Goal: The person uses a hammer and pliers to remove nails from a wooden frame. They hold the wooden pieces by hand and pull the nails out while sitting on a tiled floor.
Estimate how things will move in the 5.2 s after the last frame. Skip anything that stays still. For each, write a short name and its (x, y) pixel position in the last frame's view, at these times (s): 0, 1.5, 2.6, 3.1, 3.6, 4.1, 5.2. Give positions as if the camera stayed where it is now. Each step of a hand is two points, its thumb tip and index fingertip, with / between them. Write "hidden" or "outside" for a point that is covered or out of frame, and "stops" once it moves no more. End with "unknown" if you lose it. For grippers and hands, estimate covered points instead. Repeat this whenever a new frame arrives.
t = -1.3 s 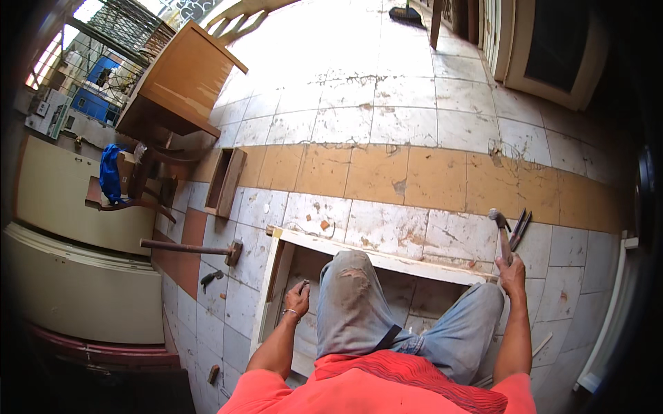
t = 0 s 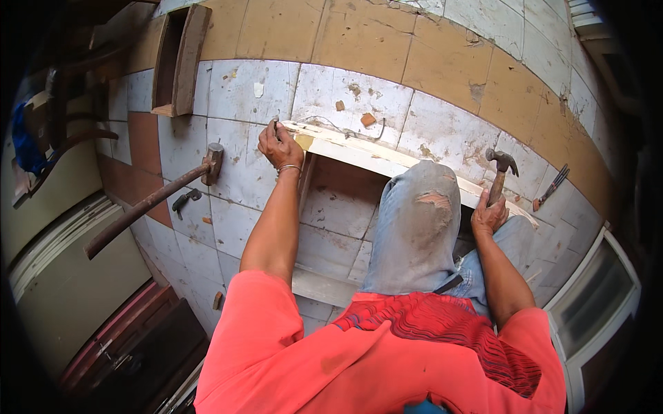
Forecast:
claw hammer with wooden handle: (497, 184) (489, 189) (410, 58) (394, 55) (409, 47) (376, 72) (422, 92)
thin metal punch rod: (276, 126) (309, 107) (310, 98) (322, 92) (323, 93) (317, 97) (329, 111)
left hand: (279, 123)/(274, 119) (303, 87)/(298, 79) (313, 94)/(311, 89) (323, 99)/(322, 96) (326, 99)/(322, 99) (321, 100)/(317, 100) (290, 145)/(288, 157)
right hand: (485, 189)/(499, 194) (479, 193)/(490, 198) (418, 83)/(429, 73) (384, 62)/(391, 60) (395, 44)/(399, 56) (377, 84)/(379, 74) (327, 107)/(348, 91)

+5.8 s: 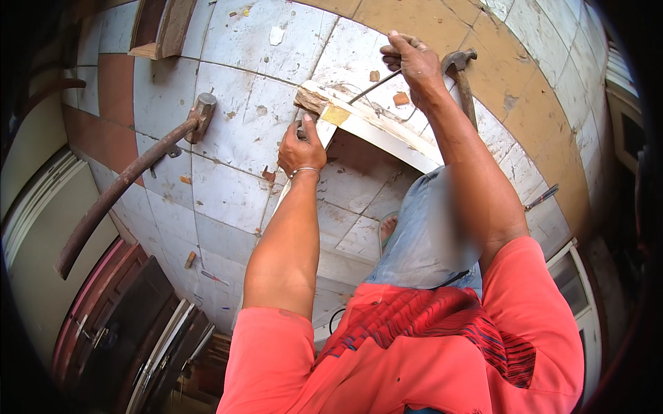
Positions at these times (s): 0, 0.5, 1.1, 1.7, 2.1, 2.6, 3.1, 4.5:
thin metal punch rod: (377, 85) (370, 95) (409, 66) (441, 44) stops
black-handled pincer pliers: (541, 198) (541, 198) (541, 198) (541, 198) (541, 198) (541, 198) (541, 198) (536, 174)
left hand: (308, 116)/(297, 122) (307, 112)/(297, 120) (301, 116)/(295, 123) (295, 114)/(288, 123) (300, 113)/(293, 121) (300, 114)/(293, 121) (295, 112)/(288, 119) (291, 112)/(286, 118)
right hand: (384, 34)/(381, 43) (376, 57)/(380, 84) (380, 53)/(384, 71) (334, 104)/(339, 100) (331, 84)/(345, 88) (345, 97)/(350, 100) (340, 98)/(342, 94) (530, 161)/(531, 161)

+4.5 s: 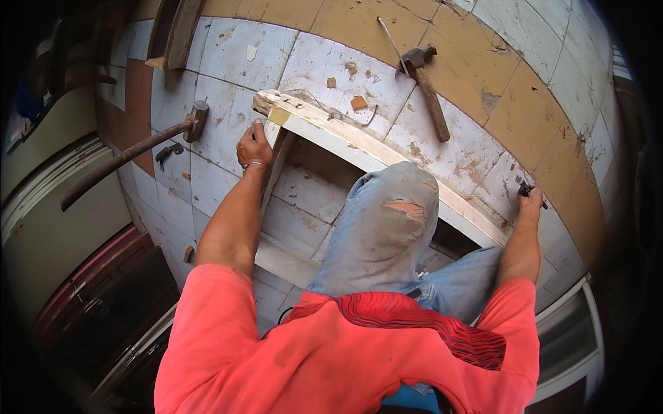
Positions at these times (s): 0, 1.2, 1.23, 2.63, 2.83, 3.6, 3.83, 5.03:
claw hammer with wooden handle: (427, 91) (427, 91) (427, 91) (427, 91) (427, 91) (427, 91) (428, 67) (511, 301)
black-handled pincer pliers: (530, 191) (313, 71) (314, 72) (400, 60) (459, 81) (475, 113) stops
left hand: (251, 123)/(252, 131) (260, 127)/(260, 133) (260, 127)/(260, 134) (258, 127)/(257, 134) (257, 125)/(256, 132) (254, 122)/(255, 131) (255, 124)/(256, 132) (304, 162)/(289, 144)
right hand: (525, 179)/(526, 179) (361, 32)/(322, 49) (359, 32)/(321, 50) (422, 7)/(401, 28) (455, 42)/(452, 61) (387, 60)/(398, 54) (402, 60)/(405, 56) (501, 302)/(502, 304)

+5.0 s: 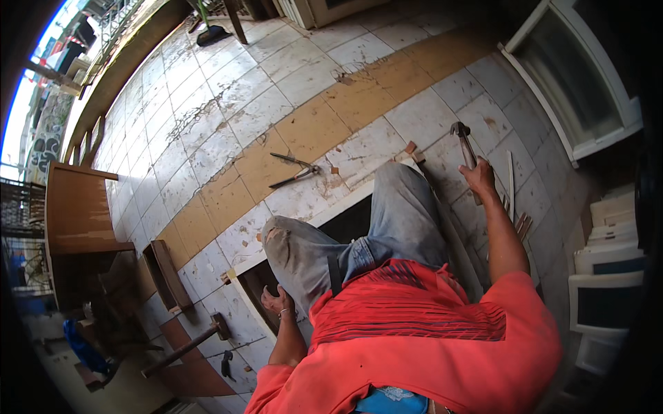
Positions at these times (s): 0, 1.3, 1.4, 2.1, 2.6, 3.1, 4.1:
claw hammer with wooden handle: (468, 155) (486, 328) (493, 343) (558, 381) (538, 341) (534, 277) (515, 273)
left hand: (280, 287)/(265, 287) (364, 196)/(360, 179) (365, 197)/(358, 177) (370, 192)/(357, 168) (373, 183)/(358, 167) (527, 274)/(521, 265) (501, 234)/(498, 229)
right hand: (461, 169)/(473, 166) (474, 335)/(478, 342) (482, 344)/(486, 352) (553, 365)/(557, 378) (527, 345)/(542, 349) (522, 284)/(537, 273) (504, 280)/(512, 274)

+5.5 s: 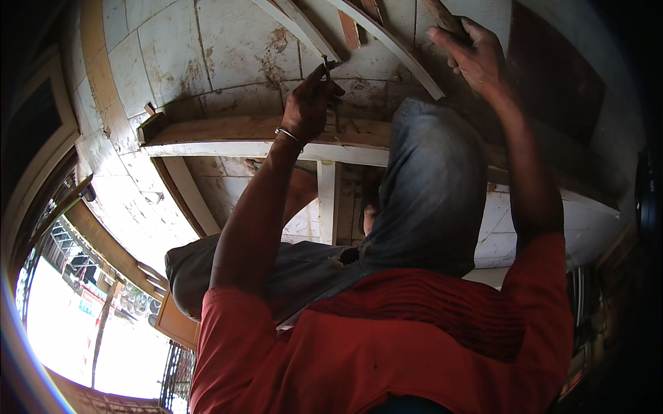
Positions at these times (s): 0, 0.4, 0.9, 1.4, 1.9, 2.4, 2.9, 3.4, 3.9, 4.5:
claw hammer with wooden handle: (440, 14) (422, 16) (400, 19) (396, 27) (392, 40) (409, 21) (487, 116) (484, 139) (486, 141) (487, 130)
thin metal punch rod: (331, 93) (336, 92) (342, 89) (344, 91) (345, 88) (343, 93) (339, 88) (342, 115) (344, 145) (305, 102)
left hand: (330, 82)/(332, 66) (334, 83)/(339, 67) (344, 81)/(351, 70) (348, 78)/(354, 74) (349, 79)/(353, 76) (348, 82)/(351, 78) (338, 51)/(349, 72) (333, 96)/(336, 118) (357, 173)/(357, 170) (299, 74)/(300, 61)
right hand: (430, 35)/(445, 36) (414, 35)/(433, 32) (398, 38)/(414, 38) (401, 32)/(412, 51) (400, 37)/(405, 49) (392, 32)/(402, 50) (466, 130)/(473, 110) (473, 150)/(475, 145) (472, 152)/(475, 154) (478, 142)/(481, 140)

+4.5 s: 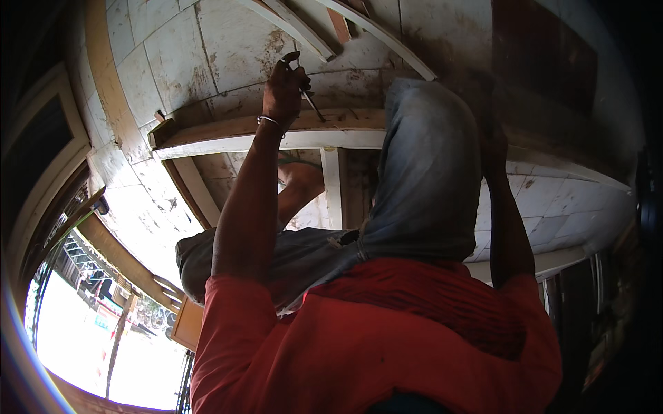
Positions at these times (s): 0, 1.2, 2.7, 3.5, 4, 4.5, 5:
claw hammer with wooden handle: (485, 109) (387, 12) (396, 23) (357, 22) (352, 19) (381, 14) (487, 122)
thin metal punch rod: (308, 93) (321, 86) (325, 85) (324, 85) (323, 85) (323, 91) (317, 87)
left hand: (300, 68)/(300, 56) (325, 66)/(326, 51) (330, 66)/(334, 56) (330, 65)/(334, 58) (331, 67)/(336, 60) (324, 45)/(331, 54) (322, 66)/(323, 78)
right hand: (478, 121)/(481, 120) (368, 9)/outside (356, 9)/outside (340, 23)/(339, 16) (350, 16)/(352, 18) (389, 35)/(387, 21) (469, 123)/(483, 111)

